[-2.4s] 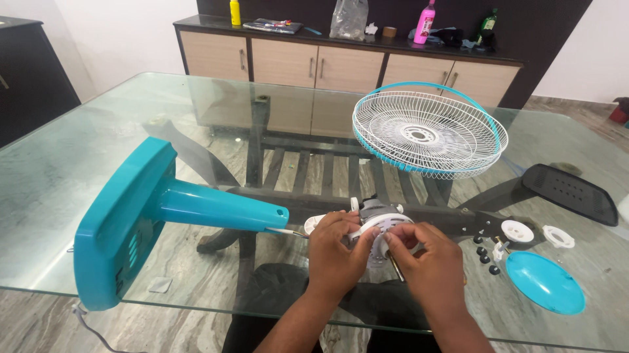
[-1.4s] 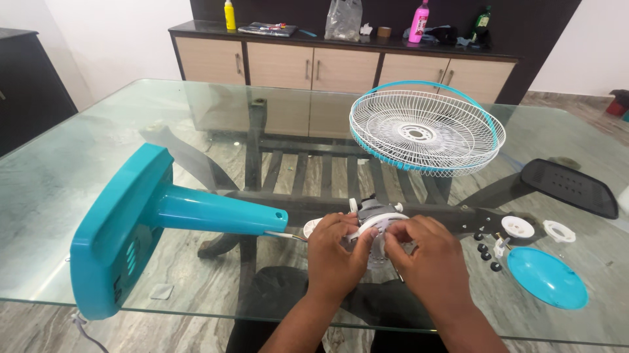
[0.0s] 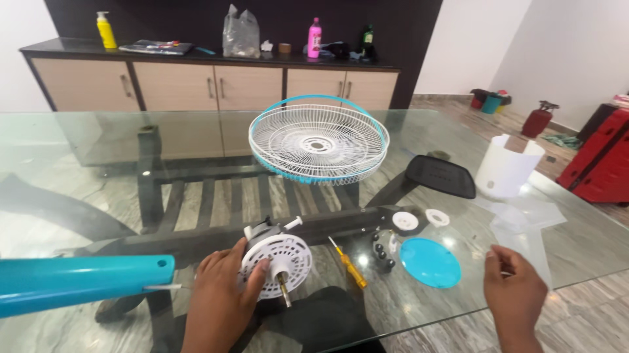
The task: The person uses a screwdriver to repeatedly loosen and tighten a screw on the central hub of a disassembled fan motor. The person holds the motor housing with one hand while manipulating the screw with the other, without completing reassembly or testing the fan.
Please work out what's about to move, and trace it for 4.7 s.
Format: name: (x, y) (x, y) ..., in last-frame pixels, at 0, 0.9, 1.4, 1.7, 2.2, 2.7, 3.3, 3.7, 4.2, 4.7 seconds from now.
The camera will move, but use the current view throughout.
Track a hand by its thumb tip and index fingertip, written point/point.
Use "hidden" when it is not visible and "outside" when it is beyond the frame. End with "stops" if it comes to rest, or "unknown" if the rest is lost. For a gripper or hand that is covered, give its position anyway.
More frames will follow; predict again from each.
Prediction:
yellow screwdriver: (350, 266) (350, 266) (352, 266) (335, 288) (308, 279) (304, 280) (304, 281) (299, 276) (295, 275) (293, 273)
left hand: (264, 265)/(243, 242) (266, 267)/(245, 246) (264, 268)/(242, 237) (268, 265)/(247, 235) (267, 269)/(257, 235) stops
right hand: (491, 253)/(496, 249) (371, 264)/(376, 256) (363, 271)/(368, 268) (346, 298)/(337, 271) (319, 294)/(310, 264) (315, 297)/(307, 269) (305, 283)/(307, 271) (308, 279)/(312, 275) (306, 291)/(304, 272) (305, 293)/(306, 275)

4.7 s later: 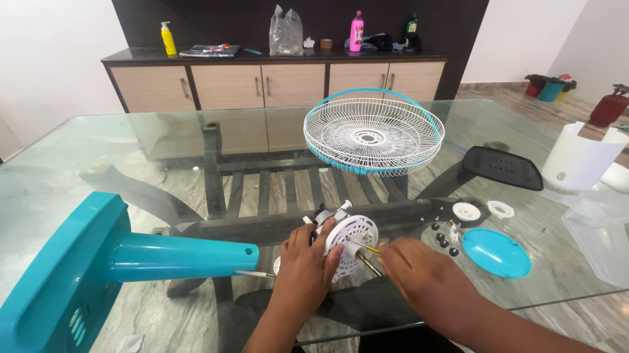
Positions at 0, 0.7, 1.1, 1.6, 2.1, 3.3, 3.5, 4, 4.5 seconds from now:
yellow screwdriver: (375, 251) (373, 254) (387, 256) (373, 248) (379, 252) (375, 254) (383, 257) (371, 250) (370, 250)
right hand: (384, 271)/(386, 254) (398, 281)/(372, 254) (377, 258)/(381, 262) (388, 272)/(376, 249) (388, 253)/(396, 249) (379, 259)/(387, 261) (382, 265)/(391, 252) (381, 254)/(381, 259) (377, 265)/(376, 248)

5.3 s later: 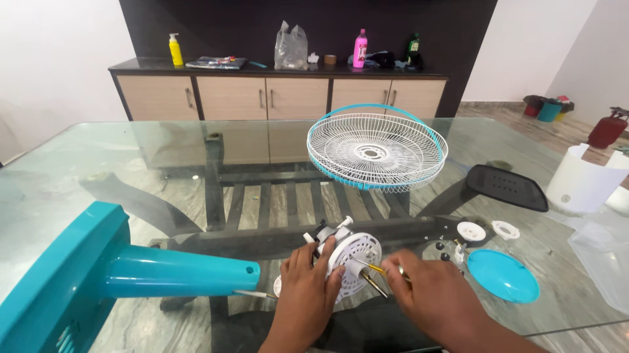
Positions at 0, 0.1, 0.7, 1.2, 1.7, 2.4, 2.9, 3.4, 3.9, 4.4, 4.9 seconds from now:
yellow screwdriver: (380, 271) (385, 273) (383, 275) (382, 267) (376, 270) (370, 268) (368, 265) (370, 265) (369, 263) (370, 263) (381, 258)
left hand: (342, 272)/(331, 238) (341, 270)/(331, 237) (341, 270)/(331, 236) (342, 270)/(331, 238) (341, 271)/(330, 238) (339, 272)/(330, 240) (340, 271)/(331, 238) (339, 269)/(330, 235) (340, 271)/(331, 237) (340, 273)/(331, 237) (337, 268)/(316, 229)
right hand: (386, 272)/(394, 264) (384, 289)/(394, 270) (376, 291)/(385, 269) (385, 268)/(384, 278) (392, 294)/(376, 261) (381, 266)/(372, 278) (401, 291)/(375, 268) (377, 266)/(376, 275) (385, 285)/(382, 270) (373, 261)/(380, 281) (385, 258)/(383, 276)

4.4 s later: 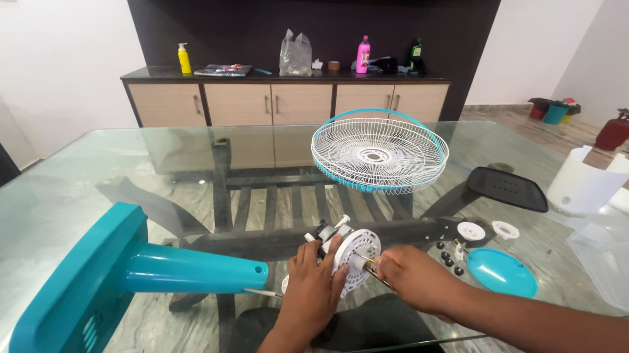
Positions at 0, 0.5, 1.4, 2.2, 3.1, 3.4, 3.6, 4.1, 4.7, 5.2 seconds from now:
fan motor with white perforated cover: (352, 257) (353, 255) (350, 254) (349, 251) (341, 250) (345, 250) (345, 249) (341, 249) (351, 254) (354, 255)
yellow screwdriver: (374, 262) (386, 257) (392, 260) (393, 261) (395, 276) (412, 258) (411, 261) (413, 263) stops
left hand: (345, 271)/(336, 237) (342, 266)/(322, 229) (334, 259)/(321, 238) (330, 256)/(321, 251) (315, 248)/(311, 264) (319, 249)/(317, 259) (318, 246)/(316, 257) (316, 248)/(314, 259) (325, 255)/(322, 265) (339, 260)/(330, 237)
right hand: (376, 260)/(383, 279) (388, 257)/(387, 275) (399, 271)/(389, 258) (385, 276)/(379, 248) (380, 290)/(372, 262) (395, 278)/(396, 269) (397, 279)/(397, 269) (374, 289)/(395, 243) (347, 297)/(393, 227) (348, 295)/(393, 224)

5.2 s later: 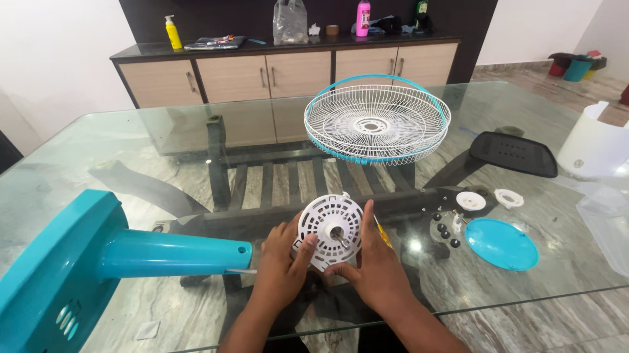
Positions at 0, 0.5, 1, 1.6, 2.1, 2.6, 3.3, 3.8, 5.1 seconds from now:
small metal screw: hidden hidden hidden hidden hidden hidden hidden (536, 224) (343, 253)
left hand: (313, 236)/(306, 213) (307, 243)/(304, 216) (323, 259)/(295, 210) (320, 253)/(300, 222) (318, 256)/(304, 233) (318, 256)/(299, 239) (320, 253)/(302, 237) (318, 255)/(300, 239) (319, 254)/(297, 241)
right hand: (327, 271)/(372, 197) (326, 269)/(375, 198) (326, 268)/(377, 203) (322, 271)/(376, 205) (389, 243)/(419, 208) (550, 227)/(552, 215) (548, 226)/(551, 228) (536, 225)/(540, 221) (353, 254)/(359, 244)

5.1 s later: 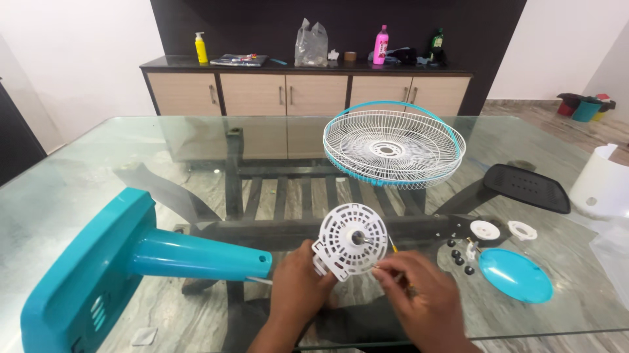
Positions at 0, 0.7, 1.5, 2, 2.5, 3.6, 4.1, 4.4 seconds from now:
fan motor with white perforated cover: (352, 239) (353, 241) (354, 242) (355, 243) (358, 246) stops
small metal screw: (374, 268) (345, 255) (343, 256) (348, 256) (348, 260) (351, 263) (348, 263) (346, 266)
right hand: (378, 272)/(384, 262) (346, 263)/(352, 252) (346, 265)/(349, 254) (348, 266)/(356, 256) (349, 268)/(355, 257) (352, 271)/(358, 260) (350, 270)/(354, 262) (351, 270)/(353, 263)

